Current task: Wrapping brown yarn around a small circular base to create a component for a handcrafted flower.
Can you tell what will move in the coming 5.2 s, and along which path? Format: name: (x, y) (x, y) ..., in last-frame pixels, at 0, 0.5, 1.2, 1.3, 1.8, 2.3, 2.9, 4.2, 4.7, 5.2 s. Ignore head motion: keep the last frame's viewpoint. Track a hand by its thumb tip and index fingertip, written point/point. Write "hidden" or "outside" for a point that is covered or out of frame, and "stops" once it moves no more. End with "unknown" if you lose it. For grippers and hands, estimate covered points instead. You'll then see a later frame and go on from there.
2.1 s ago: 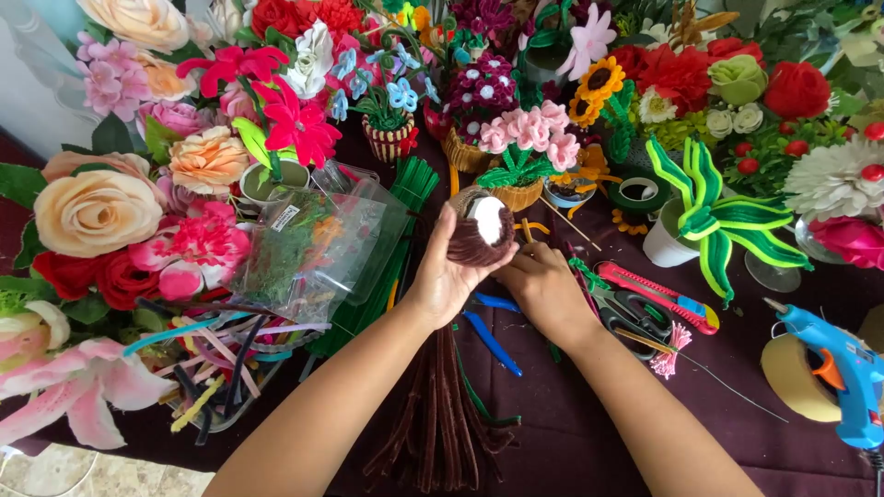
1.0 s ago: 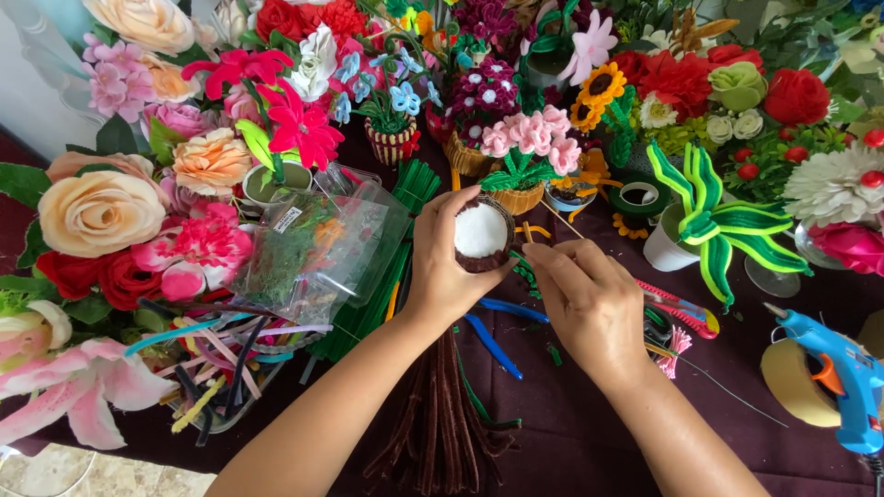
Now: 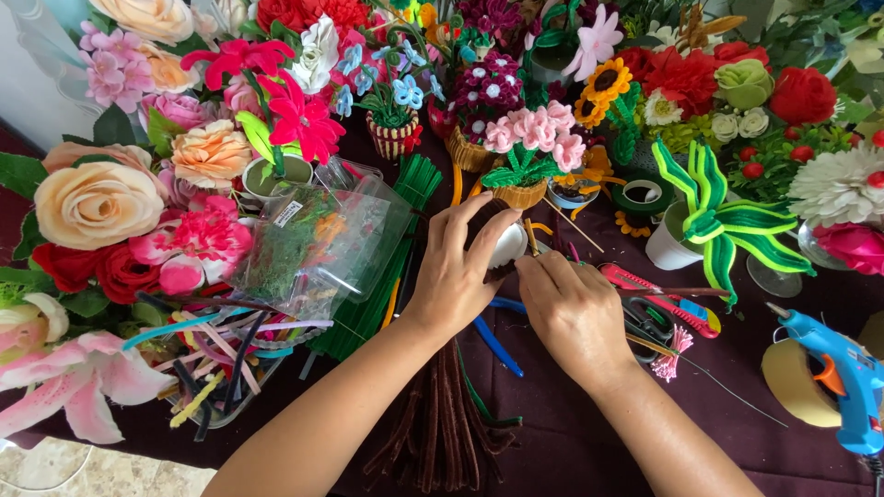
small white cup wrapped in brown pipe cleaners: (503, 244) (488, 235) (487, 228) (488, 227) (494, 238) (495, 241) (461, 224) (458, 225) (458, 226) (440, 222)
blue-handled cutting pliers: (493, 324) (493, 324) (493, 324) (493, 324) (493, 324) (493, 324) (487, 312) (503, 275) (508, 281) (483, 312)
brown pipe cleaner: (633, 289) (610, 280) (583, 267) (583, 267) (573, 264) (573, 262) (545, 221) (554, 210) (567, 213) (553, 226)
left hand: (492, 264)/(518, 212) (509, 262)/(488, 192) (517, 263)/(484, 194) (514, 265)/(486, 198) (509, 240)/(495, 206) (516, 253)/(507, 217) (471, 202)/(462, 199) (470, 217)/(452, 198) (475, 219)/(458, 197) (440, 211)/(421, 192)
right hand: (526, 271)/(526, 270) (531, 265)/(514, 256) (524, 258)/(515, 244) (523, 258)/(515, 246) (520, 262)/(518, 252) (521, 260)/(517, 256) (491, 345)/(505, 290) (507, 269)/(484, 284) (509, 268)/(488, 293) (471, 331)/(501, 295)

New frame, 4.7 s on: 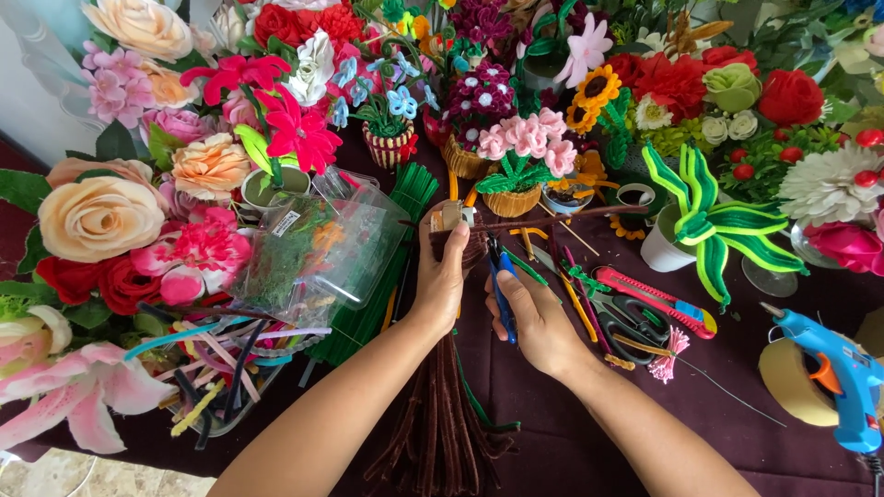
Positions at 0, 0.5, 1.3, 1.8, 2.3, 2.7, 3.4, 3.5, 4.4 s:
small white cup wrapped in brown pipe cleaners: (453, 232) (435, 228) (489, 244) (491, 242) (492, 242) (494, 242) (475, 235) (465, 230) (478, 240)
blue-handled cutting pliers: (501, 284) (479, 316) (490, 324) stops
brown pipe cleaner: (559, 217) (546, 230) (523, 251) (523, 259) (528, 261) (529, 261) (529, 236) (530, 236) (532, 262)
left hand: (469, 224)/(452, 203) (434, 217)/(416, 199) (508, 261)/(493, 211) (516, 269)/(488, 214) (516, 268)/(488, 214) (519, 274)/(494, 216) (451, 220)/(473, 208) (450, 218)/(464, 194) (498, 258)/(479, 196)
right hand: (503, 271)/(484, 297) (468, 335)/(497, 299) (515, 259)/(506, 262) (519, 255)/(514, 258) (506, 258)/(510, 255) (504, 259)/(503, 261) (524, 253)/(512, 252) (537, 239)/(525, 239) (529, 266)/(514, 259)

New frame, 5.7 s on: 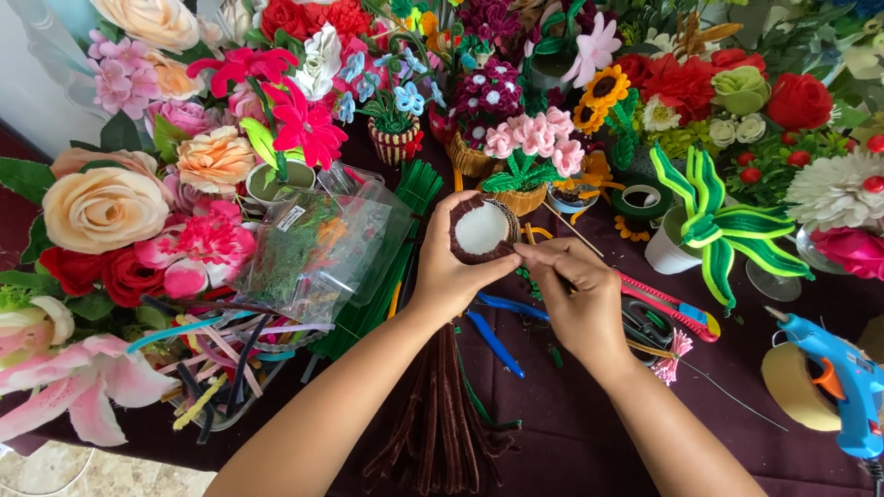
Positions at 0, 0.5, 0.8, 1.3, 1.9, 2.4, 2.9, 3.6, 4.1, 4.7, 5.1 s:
small white cup wrapped in brown pipe cleaners: (483, 231) (491, 230) (495, 236) (499, 241) (499, 244) (460, 225) (458, 226) (451, 224) (469, 231) (470, 232) (450, 226)
blue-handled cutting pliers: (493, 323) (493, 323) (493, 323) (493, 323) (493, 323) (493, 323) (554, 268) (514, 292) (514, 286) (519, 287) (509, 286)
brown pipe cleaner: (541, 257) (542, 257) (541, 258) (541, 260) (538, 259) (519, 221) (507, 218) (505, 210) (526, 231) (531, 233) hidden
left hand: (516, 261)/(476, 193) (517, 260)/(485, 202) (503, 233)/(490, 201) (497, 226)/(497, 202) (513, 250)/(509, 212) (470, 210)/(464, 205) (462, 210)/(455, 200) (454, 211)/(438, 196) (486, 232)/(460, 197) (491, 233)/(463, 198) (454, 220)/(429, 196)
right hand: (527, 257)/(516, 261) (526, 255)/(519, 252) (527, 260)/(522, 254) (519, 262)/(517, 253) (512, 265)/(515, 252) (491, 357)/(501, 293) (535, 308)/(503, 250) (494, 295)/(483, 285) (494, 281)/(483, 304) (498, 273)/(497, 323) (487, 299)/(510, 298)

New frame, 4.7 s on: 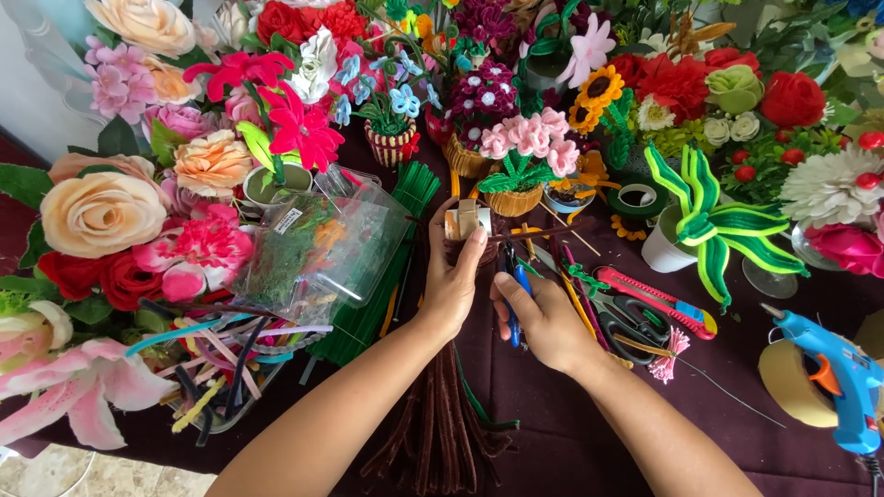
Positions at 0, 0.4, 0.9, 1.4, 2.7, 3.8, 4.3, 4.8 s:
small white cup wrapped in brown pipe cleaners: (467, 233) (447, 228) (467, 231) (490, 239) (495, 242) (484, 227) (484, 240) (493, 247)
blue-handled cutting pliers: (515, 287) (506, 286) (500, 329) stops
left hand: (487, 234)/(460, 199) (451, 221)/(426, 197) (471, 229)/(451, 197) (508, 255)/(488, 206) (521, 271)/(492, 208) (519, 258)/(456, 189) (511, 265)/(484, 200) (505, 271)/(504, 211)
right hand: (495, 273)/(494, 323) (484, 300)/(508, 298) (508, 273)/(507, 269) (522, 258)/(513, 255) (512, 263)/(514, 259) (568, 233)/(562, 223) (536, 257)/(529, 254) (524, 265)/(526, 269)

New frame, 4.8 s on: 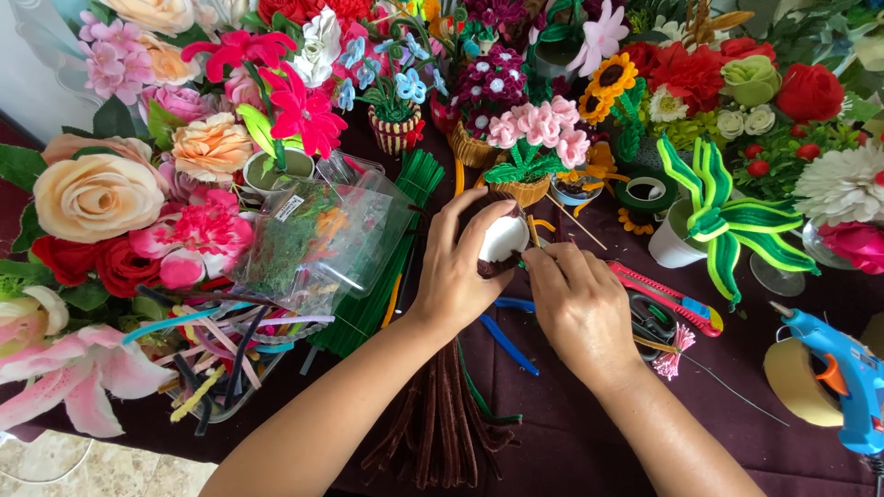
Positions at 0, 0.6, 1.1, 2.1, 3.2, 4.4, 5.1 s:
small white cup wrapped in brown pipe cleaners: (500, 239) (506, 244) (489, 227) (503, 234) (473, 219) (470, 222) (453, 214)
blue-handled cutting pliers: (504, 323) (504, 323) (504, 323) (504, 323) (504, 323) (515, 277) (516, 280)
left hand: (511, 263)/(513, 202) (514, 265)/(521, 211) (525, 254)/(481, 188) (512, 238)/(503, 200) (475, 211)/(471, 186) (484, 222)/(469, 186) (459, 211)/(441, 182)
right hand: (531, 258)/(533, 262) (529, 258)/(532, 262) (530, 244)/(523, 250) (521, 258)/(526, 248) (496, 361)/(505, 296) (511, 272)/(498, 289) (499, 291)/(513, 273)

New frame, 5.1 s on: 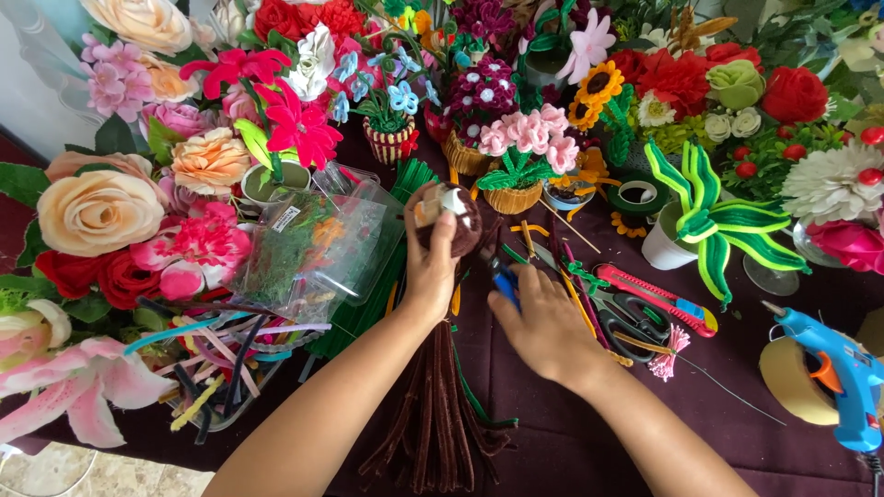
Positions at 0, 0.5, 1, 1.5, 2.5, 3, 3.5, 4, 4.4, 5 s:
small white cup wrapped in brown pipe cleaners: (446, 221) (464, 229) (493, 241) (489, 240) (447, 223) (462, 228) (462, 227) (460, 227) (456, 222) (477, 235)
blue-handled cutting pliers: (504, 283) (496, 323) stops
brown pipe cleaner: hidden hidden hidden hidden hidden hidden (416, 441) (634, 354) (594, 249) (612, 285)
left hand: (452, 218)/(435, 190) (468, 229)/(454, 193) (510, 266)/(494, 206) (512, 263)/(491, 207) (447, 209)/(438, 180) (471, 220)/(462, 189) (465, 223)/(463, 191) (466, 221)/(458, 192) (464, 223)/(453, 186) (515, 261)/(472, 188)
right hand: (494, 295)/(508, 277) (512, 266)/(507, 263) (517, 259)/(512, 261) (504, 261)/(508, 255) (455, 341)/(448, 344) (453, 374)/(440, 385) (432, 403)/(427, 405) (694, 309)/(709, 290) (595, 253)/(590, 249) (550, 253)/(546, 255)

